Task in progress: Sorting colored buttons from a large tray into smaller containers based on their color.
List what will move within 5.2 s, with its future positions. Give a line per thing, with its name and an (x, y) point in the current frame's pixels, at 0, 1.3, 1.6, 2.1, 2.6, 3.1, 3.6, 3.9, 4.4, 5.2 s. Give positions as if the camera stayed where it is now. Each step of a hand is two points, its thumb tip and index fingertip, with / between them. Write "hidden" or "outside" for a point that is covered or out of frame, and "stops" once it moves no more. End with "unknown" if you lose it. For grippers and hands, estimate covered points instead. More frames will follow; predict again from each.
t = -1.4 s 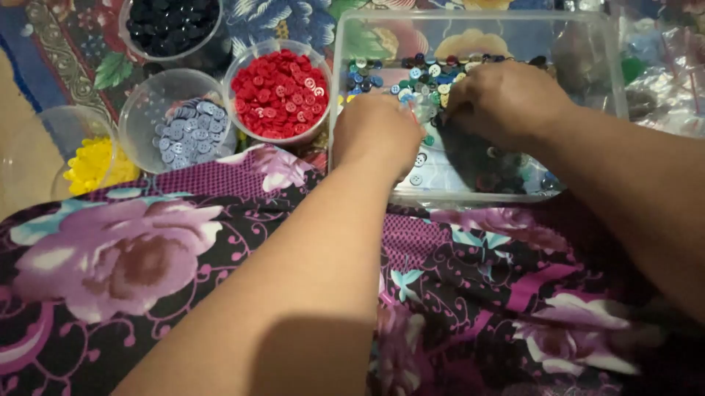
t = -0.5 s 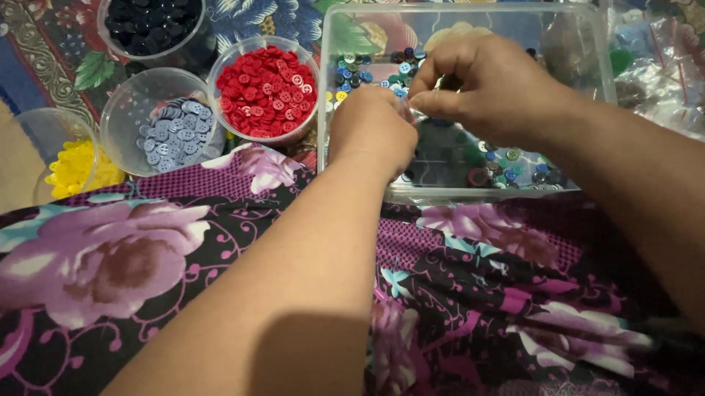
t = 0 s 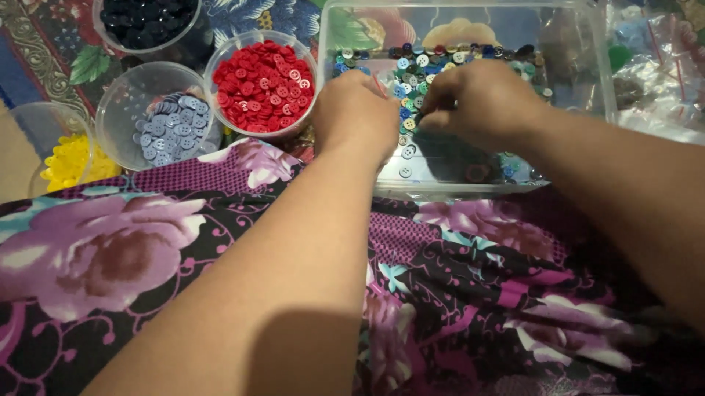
small clear zip bag with red seal: (380, 86) (393, 95) (375, 73) (376, 85) (382, 90) (396, 96) (394, 96) stops
left hand: (390, 104)/(380, 109) (391, 112)/(396, 108) (371, 93)/(371, 97) (379, 100)/(377, 97) (371, 95)/(372, 101) (384, 105)/(391, 113) (388, 119)/(391, 117) (390, 117)/(382, 117) (381, 116)/(378, 114) (382, 125)/(381, 124)
right hand: (434, 127)/(430, 112) (409, 103)/(395, 99) (428, 119)/(404, 108) (385, 140)/(417, 138) (428, 97)/(429, 104) (415, 77)/(411, 78) (463, 55)/(467, 67) (466, 99)/(453, 84) (448, 94)/(446, 86) (413, 99)/(417, 88)

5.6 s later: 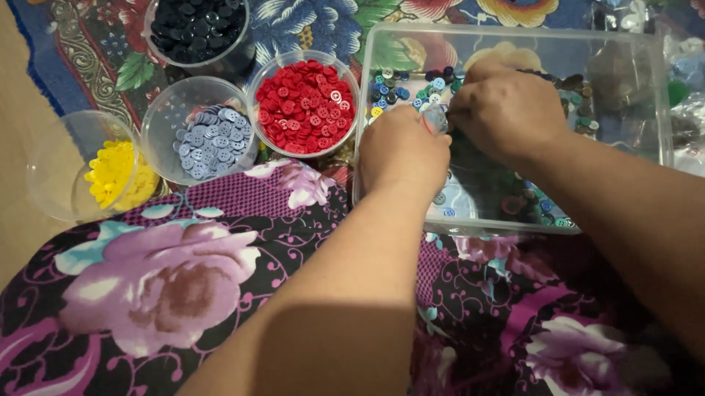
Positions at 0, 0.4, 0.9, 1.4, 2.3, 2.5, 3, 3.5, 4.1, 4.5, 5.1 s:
left hand: (434, 136)/(421, 143) (435, 145)/(420, 142) (416, 155)/(415, 151) (414, 152)/(413, 147) (421, 141)/(417, 140) (423, 141)/(419, 141) (420, 143)/(410, 137) (428, 135)/(421, 133) (419, 154)/(418, 150) (422, 155)/(420, 149) (424, 139)/(416, 138)
right hand: (461, 112)/(459, 110) (435, 127)/(432, 128) (454, 102)/(433, 86) (428, 94)/(422, 80) (437, 94)/(446, 91) (437, 117)/(420, 106) (431, 131)/(429, 119) (427, 116)/(431, 116) (444, 112)/(440, 101) (444, 111)/(448, 107) (444, 118)/(448, 114)

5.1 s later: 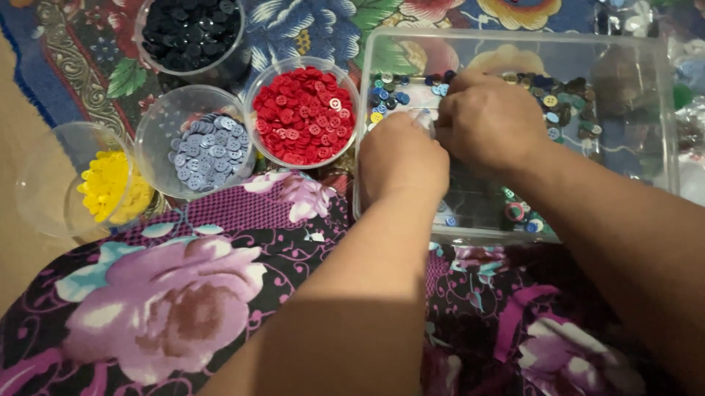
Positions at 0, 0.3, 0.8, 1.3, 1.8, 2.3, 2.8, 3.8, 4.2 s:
small clear zip bag with red seal: (423, 121) (427, 120) (429, 135) (474, 156) (500, 168) (542, 171) (634, 91) (525, 161) (514, 148)
left hand: (425, 145)/(417, 143) (417, 143)/(416, 134) (424, 150)/(425, 148) (462, 180)/(468, 179) (490, 183)/(470, 190) (525, 185)/(502, 191) (640, 108)/(565, 126) (497, 180)/(498, 170) (487, 170)/(501, 169)
right hand: (444, 123)/(448, 119) (444, 92)/(462, 106) (447, 155)/(435, 144) (465, 180)/(471, 184) (499, 191)/(489, 182) (538, 181)/(550, 198) (610, 132)/(601, 125) (541, 184)/(560, 178) (527, 136)/(513, 151)

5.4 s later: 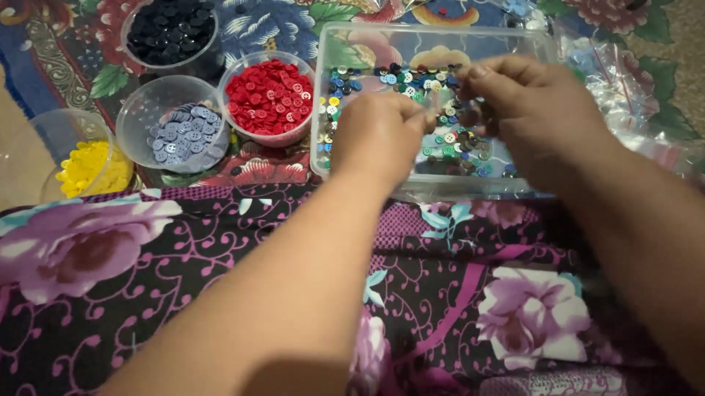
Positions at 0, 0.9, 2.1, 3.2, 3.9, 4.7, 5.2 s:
small clear zip bag with red seal: (438, 110) (439, 112) (431, 148) (435, 163) (444, 151) (421, 125) (417, 123)
left hand: (426, 117)/(425, 128) (439, 110)/(408, 108) (420, 135)/(403, 152) (410, 152)/(397, 149) (455, 190)/(447, 132) (441, 150)/(417, 110) (433, 148)/(418, 107)
right hand: (475, 75)/(460, 85) (467, 107)/(477, 116) (448, 137)/(444, 142) (437, 147)/(441, 145) (457, 151)/(464, 165) (491, 149)/(486, 141) (449, 109)/(447, 100)

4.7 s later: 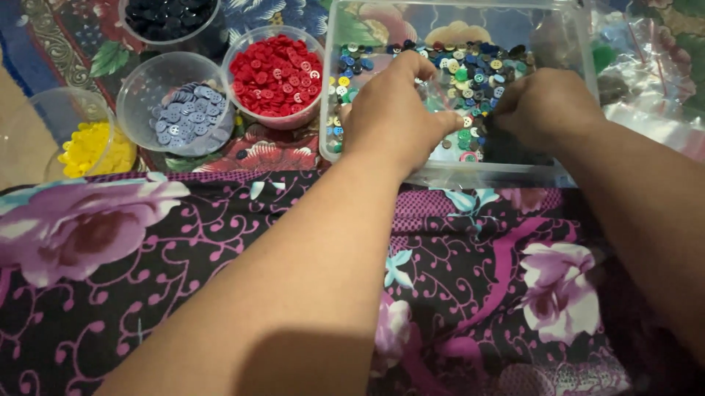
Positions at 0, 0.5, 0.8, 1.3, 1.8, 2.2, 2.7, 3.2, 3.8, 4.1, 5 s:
small clear zip bag with red seal: (435, 97) (432, 95) (425, 95) (418, 98) stops
left hand: (457, 123)/(431, 81) (449, 122)/(433, 77) (439, 123)/(424, 76) (432, 123)/(415, 79) (434, 124)/(412, 80) (430, 129)/(413, 85) (430, 124)/(410, 79) (432, 125)/(408, 76) (430, 127)/(407, 83) stops
right hand: (509, 123)/(503, 114) (467, 76)/(465, 66) (478, 84)/(477, 72) (461, 114)/(468, 109) (464, 89)/(466, 83) (452, 134)/(449, 125) (443, 83)/(447, 84) (446, 102)/(435, 92) (451, 117)/(449, 102) (453, 113)/(448, 107) (486, 108)/(475, 101)

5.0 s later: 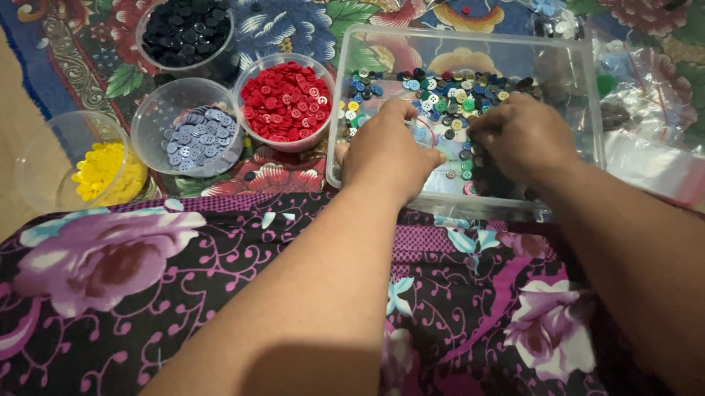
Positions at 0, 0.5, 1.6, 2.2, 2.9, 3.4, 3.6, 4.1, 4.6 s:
right hand: (486, 137)/(476, 129) (466, 137)/(473, 133) (481, 146)/(478, 145) (483, 117)/(487, 114) (469, 98)/(469, 95) (472, 139)/(479, 138) (459, 145)/(461, 134) (459, 101)/(461, 111) (492, 145)/(496, 140)

